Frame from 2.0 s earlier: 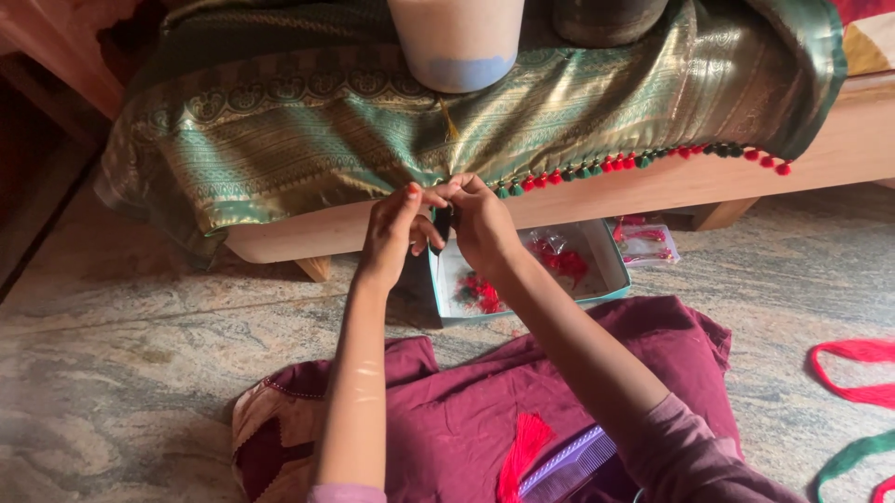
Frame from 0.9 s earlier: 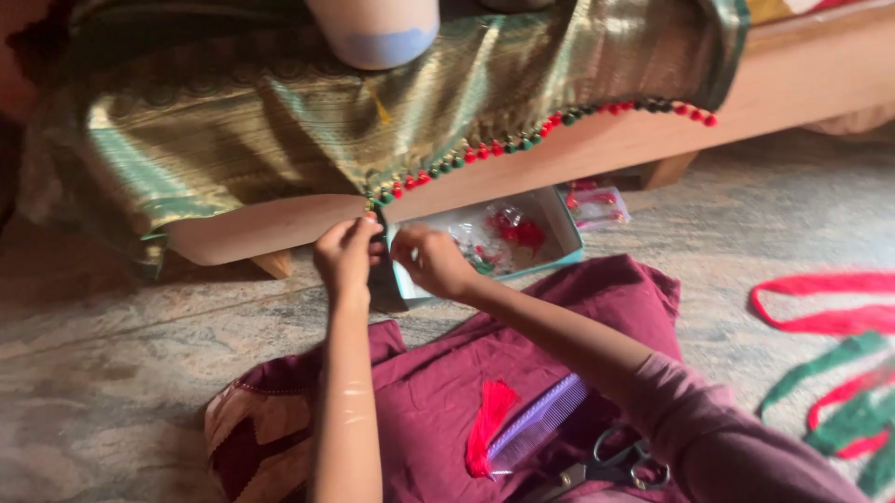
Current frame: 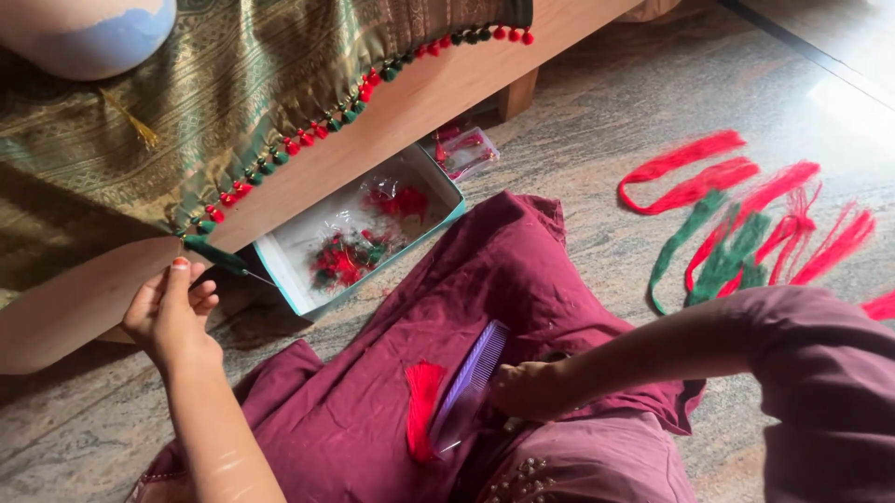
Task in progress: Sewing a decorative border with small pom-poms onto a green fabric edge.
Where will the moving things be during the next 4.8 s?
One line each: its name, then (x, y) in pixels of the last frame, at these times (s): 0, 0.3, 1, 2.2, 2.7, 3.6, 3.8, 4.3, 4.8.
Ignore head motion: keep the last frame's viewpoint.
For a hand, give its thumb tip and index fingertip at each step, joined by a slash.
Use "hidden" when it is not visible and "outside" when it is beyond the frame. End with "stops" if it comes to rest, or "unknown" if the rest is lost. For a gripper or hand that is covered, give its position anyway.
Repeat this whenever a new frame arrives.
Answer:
black-handled scissors: (517, 419) (525, 417) (339, 302) (305, 295) (360, 264) (333, 214) (328, 213) (303, 213) (301, 219)
green thread bunch with needle: (215, 256) (215, 256) hidden hidden (247, 255) (258, 281) stops
green and gold fabric with pom-poms: (182, 126) (175, 131) (121, 172) (106, 159) (147, 163) (133, 163) (124, 161) (132, 158) (134, 156)
left hand: (180, 264)/(184, 265) (179, 262)/(185, 262) (200, 281)/(203, 278) (204, 274)/(206, 273) (231, 253)/(223, 240) (236, 254)/(251, 248) (238, 260)/(255, 254) (245, 263)/(258, 257) (246, 262)/(261, 255)
right hand: (535, 423)/(510, 404) (574, 398)/(568, 389) (394, 327)/(410, 319) (351, 306)/(377, 308) (403, 279)/(408, 287) (395, 219)/(395, 202) (396, 233)/(395, 198) (376, 230)/(378, 192) (372, 240)/(382, 196)

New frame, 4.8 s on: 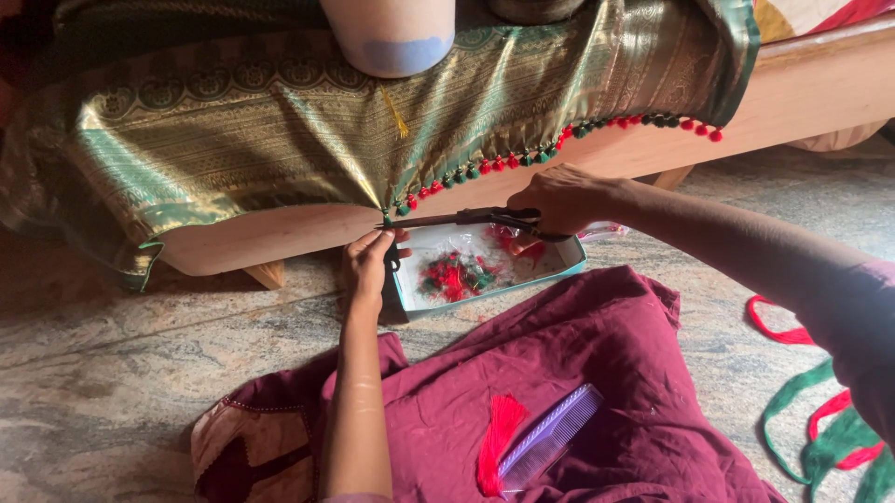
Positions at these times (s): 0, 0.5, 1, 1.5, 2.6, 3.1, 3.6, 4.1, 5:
black-handled scissors: (475, 217) (474, 220) (526, 283) (592, 480) (606, 460) (606, 460) (606, 460) (606, 460) hidden
green thread bunch with needle: (392, 256) (391, 256) (384, 260) (398, 270) (518, 323) (504, 316) (498, 314) (479, 303) (396, 251)
left hand: (388, 232)/(400, 231) (390, 229)/(401, 230) (376, 238)/(387, 236) (390, 249)/(403, 249) (378, 228)/(370, 245) (365, 220)/(369, 217) (373, 215)/(374, 209) (377, 217)/(381, 215) (361, 215)/(363, 221)
right hand: (515, 256)/(535, 221) (514, 261)/(533, 226) (532, 314)/(534, 297) (623, 478)/(585, 465) (527, 324)/(525, 334) (511, 320)/(511, 332) (506, 320)/(506, 333) (484, 315)/(480, 311) (387, 233)/(385, 231)

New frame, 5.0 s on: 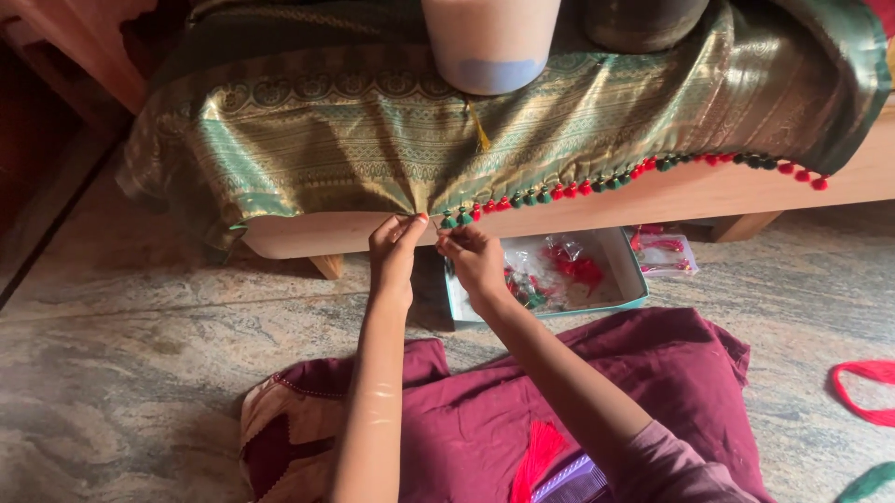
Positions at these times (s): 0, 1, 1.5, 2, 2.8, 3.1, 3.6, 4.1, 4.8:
green thread bunch with needle: (449, 257) (448, 260) (449, 263) (446, 261) (442, 239) (443, 242) (446, 241) (440, 235) (460, 235)
left hand: (422, 218)/(423, 224) (419, 215)/(424, 219) (423, 219)/(430, 219) (424, 218)/(429, 222) (430, 217)/(431, 219) (432, 195)/(449, 205) (428, 191)/(443, 203) (421, 205)/(425, 203) (447, 218)/(458, 204)
right hand: (443, 239)/(441, 236) (442, 236)/(440, 235) (447, 238)/(446, 235) (444, 236)/(441, 234) (451, 222)/(470, 196) (459, 207)/(454, 209) (463, 208)/(455, 216) (466, 211)/(456, 209) (462, 184)/(449, 179)

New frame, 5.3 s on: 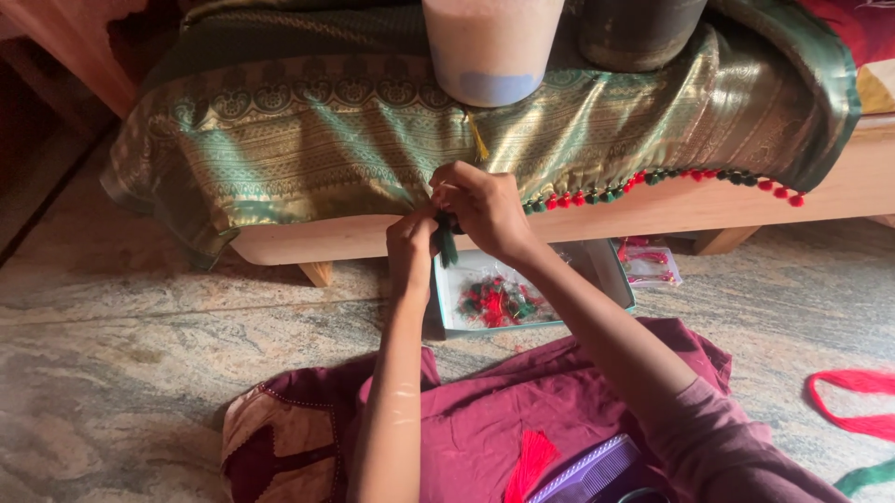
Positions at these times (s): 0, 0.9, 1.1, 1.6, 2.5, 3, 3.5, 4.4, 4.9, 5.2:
purple comb: (585, 471) (585, 471) (585, 471) (585, 471) (585, 471) outside (605, 477) stops
green thread bunch with needle: (446, 240) (455, 234) (453, 242) (439, 245) (451, 241) (451, 242) (451, 239) (478, 309) (458, 281) (451, 268)
left hand: (429, 219)/(444, 210) (444, 225)/(434, 222) (446, 230)/(431, 229) (436, 242)/(431, 237) (442, 225)/(446, 224) (443, 224)/(445, 227) (445, 221)/(456, 230) (430, 229)/(432, 232) stops
right hand: (448, 185)/(440, 179) (489, 247)/(475, 245) (465, 307)/(446, 294) (436, 227)/(434, 232) (562, 456)/(551, 437) outside/(571, 476) (536, 378)/(524, 372) (460, 277)/(456, 273) (446, 245)/(445, 245) (444, 241)/(447, 246)

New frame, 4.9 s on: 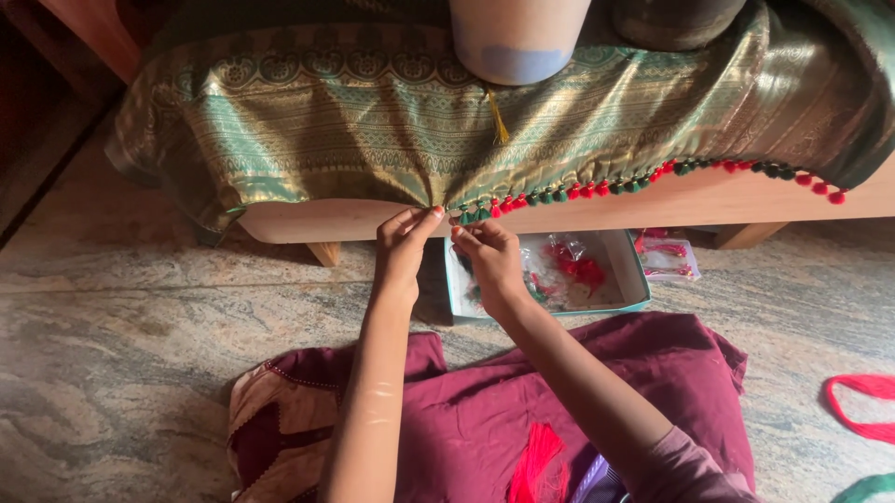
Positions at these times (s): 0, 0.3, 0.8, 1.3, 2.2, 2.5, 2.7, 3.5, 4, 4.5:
green thread bunch with needle: (467, 268) (460, 254) (457, 253) (455, 249) (435, 235) (461, 227) (472, 237) (460, 222) (461, 205) (456, 233)
left hand: (437, 213)/(439, 216) (437, 212)/(442, 215) (437, 210)/(444, 216) (434, 209)/(440, 214) (413, 196)/(426, 206) (457, 224)/(460, 197) (458, 215)/(474, 208) (447, 212)/(465, 208) (455, 218)/(459, 201) (449, 219)/(434, 222)
right hand: (456, 231)/(455, 231) (454, 227)/(457, 232) (455, 226)/(456, 230) (452, 224)/(454, 228) (439, 230)/(438, 222) (476, 210)/(473, 207) (476, 190)/(473, 184) (480, 174)/(480, 173) (484, 149)/(486, 147) (473, 297)/(454, 283)

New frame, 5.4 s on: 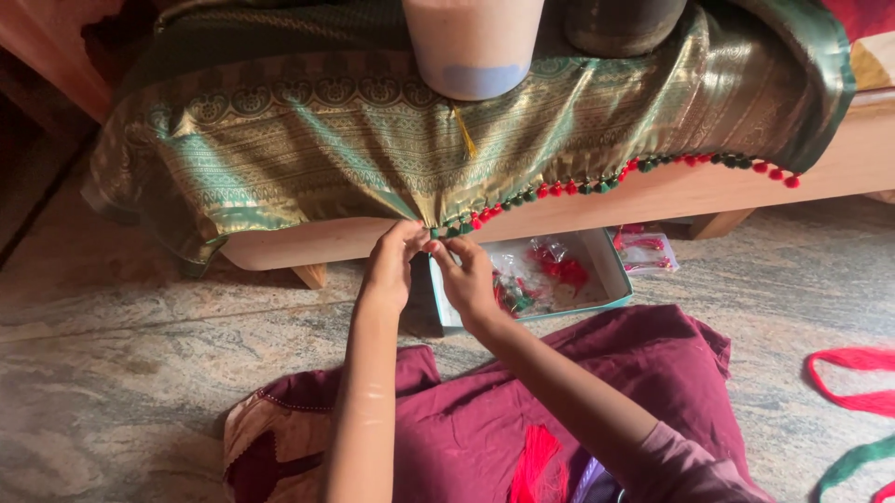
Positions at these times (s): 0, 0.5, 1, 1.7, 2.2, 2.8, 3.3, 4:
purple comb: (592, 479) (592, 479) (596, 346) (495, 231) (515, 270) (516, 277) (530, 439) (530, 439)
left hand: (414, 225)/(420, 226) (430, 225)/(435, 224) (419, 223)/(425, 226) (417, 226)/(423, 228) (421, 224)/(426, 230) (421, 228)/(431, 234) (420, 247)/(429, 246) (405, 233)/(417, 236)
right hand: (430, 245)/(432, 249) (561, 422)/(553, 410) (574, 355)/(556, 346) (484, 244)/(461, 232) (499, 257)/(489, 256) (484, 266)/(471, 260) (494, 320)/(477, 317) (422, 246)/(413, 253)

